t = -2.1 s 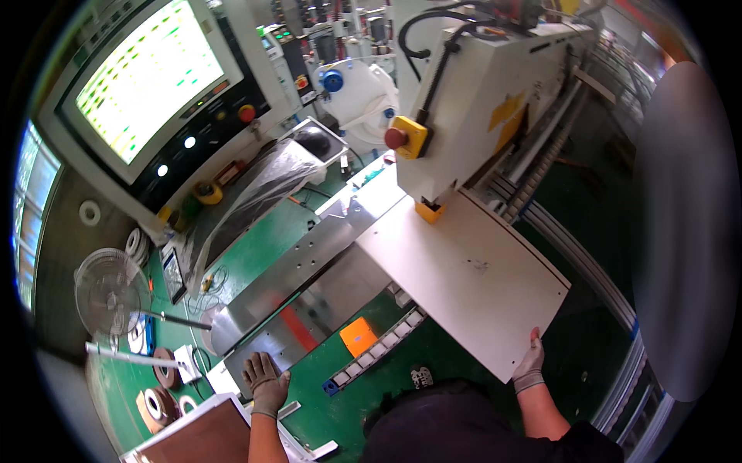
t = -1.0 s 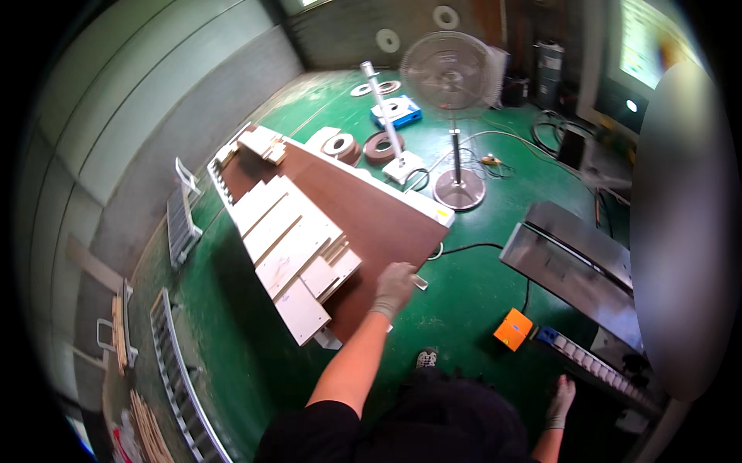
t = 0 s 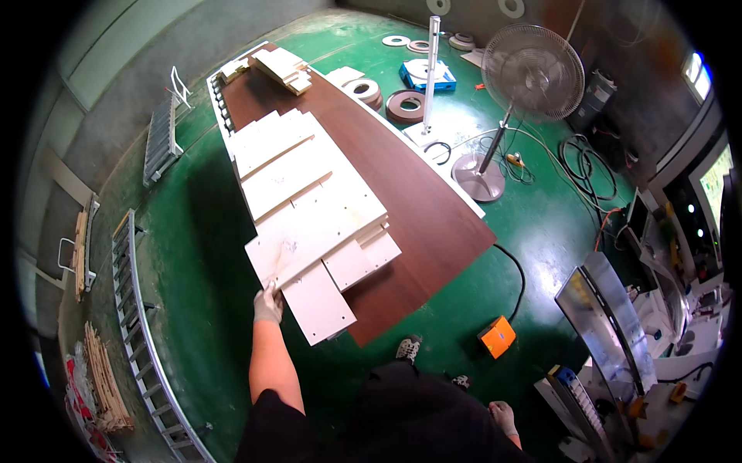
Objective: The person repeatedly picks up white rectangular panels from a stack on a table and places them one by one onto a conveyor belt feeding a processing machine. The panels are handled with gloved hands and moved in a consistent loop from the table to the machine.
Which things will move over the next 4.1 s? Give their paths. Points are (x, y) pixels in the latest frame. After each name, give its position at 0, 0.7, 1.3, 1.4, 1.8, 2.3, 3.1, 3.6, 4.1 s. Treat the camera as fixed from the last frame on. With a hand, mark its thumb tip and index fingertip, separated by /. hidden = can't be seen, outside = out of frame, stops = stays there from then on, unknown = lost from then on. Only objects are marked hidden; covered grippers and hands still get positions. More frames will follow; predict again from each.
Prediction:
white panel with four holes: (315, 229) (363, 290) (523, 326) (523, 327) (576, 367) (619, 368) (639, 387) (640, 400) (640, 410)
left hand: (268, 283)/(269, 287) (295, 315)/(309, 303) (508, 352)/(522, 319) (511, 359)/(528, 331) (479, 291)/(474, 284) (564, 341)/(558, 346) (576, 367)/(565, 367) (576, 374)/(571, 370) (574, 377)/(567, 372)
right hand: (492, 401)/(490, 403) (455, 311)/(438, 304) (523, 359)/(520, 354) (529, 366)/(525, 360) (572, 412)/(567, 402) (605, 400)/(602, 393) (611, 396)/(592, 387) (621, 426)/(614, 413) (623, 437)/(617, 425)

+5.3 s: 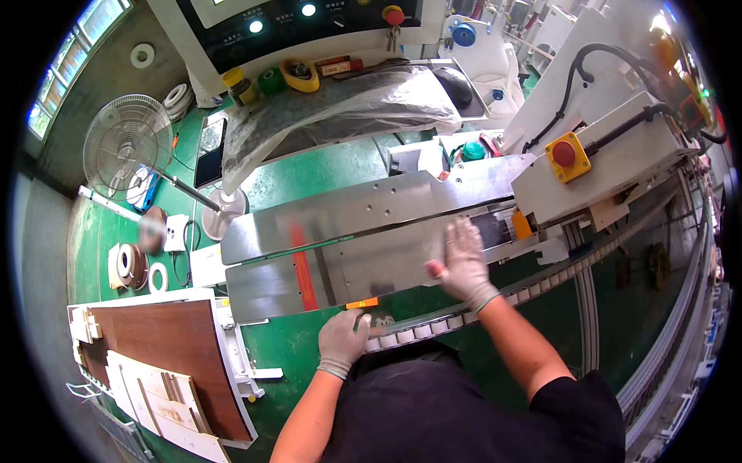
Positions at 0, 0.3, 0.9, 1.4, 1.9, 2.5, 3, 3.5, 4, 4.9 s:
left hand: (368, 318)/(360, 314) (379, 336)/(373, 314) (391, 319)/(379, 318) (313, 370)/(312, 357) (238, 403)/(241, 399) (288, 279)/(270, 249) (298, 270)/(285, 244) (296, 265)/(284, 237) (279, 327)/(259, 307) (187, 434)/(189, 439)
right hand: (429, 263)/(451, 226) (296, 327)/(292, 298) (297, 344)/(286, 331) (295, 350)/(290, 339) (288, 352)/(286, 339) (380, 248)/(379, 237) (404, 171)/(413, 173) (396, 166)/(406, 169) (385, 201)/(388, 179) (243, 341)/(236, 326)

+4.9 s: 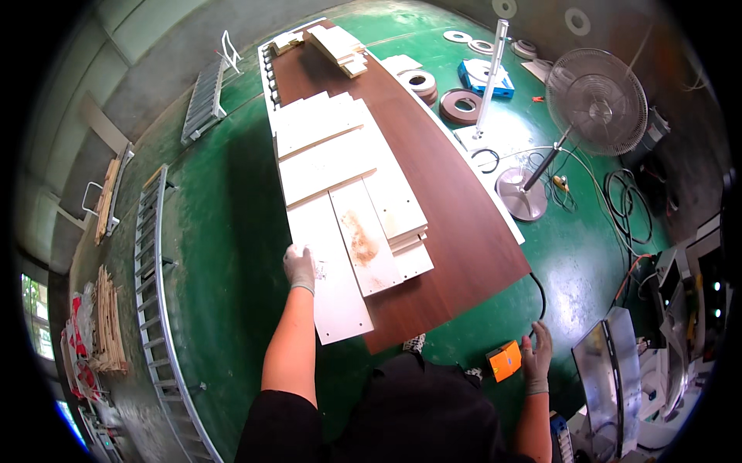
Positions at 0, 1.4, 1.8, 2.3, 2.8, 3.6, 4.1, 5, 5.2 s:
plain white panel with label: (327, 166) (353, 200) (529, 325) (589, 419) (586, 461) outside outside hidden hidden
left hand: (310, 246)/(298, 244) (287, 228)/(294, 223) (470, 285)/(477, 270) (553, 332)/(548, 334) (571, 376)/(597, 360) (568, 375)/(593, 364) (575, 378)/(597, 367) (383, 235)/(378, 225) (313, 209)/(307, 207)
right hand: (527, 340)/(536, 326) (476, 308)/(476, 295) (530, 373)/(522, 362) (546, 454)/(547, 443) outside outside outside (547, 349)/(548, 342) (508, 338)/(510, 331)

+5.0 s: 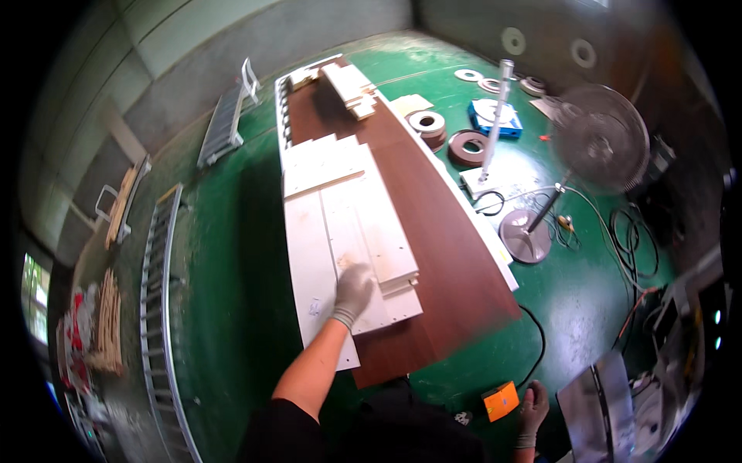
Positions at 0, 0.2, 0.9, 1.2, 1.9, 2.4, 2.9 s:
white panel with four holes: (323, 168) (323, 168) (316, 165) (304, 174) (398, 242) (590, 447) outside
left hand: (371, 278)/(367, 268) (308, 248)/(304, 245) (287, 197)/(286, 204) (281, 216)/(282, 224) (335, 303)/(346, 289) (529, 422)/(527, 418) (571, 442)/(576, 432)
right hand: (530, 392)/(532, 385) (490, 381)/(493, 374) (496, 418)/(501, 416) (482, 387)/(486, 384) (460, 385)/(469, 370) (555, 454)/(560, 442) outside/(565, 461)

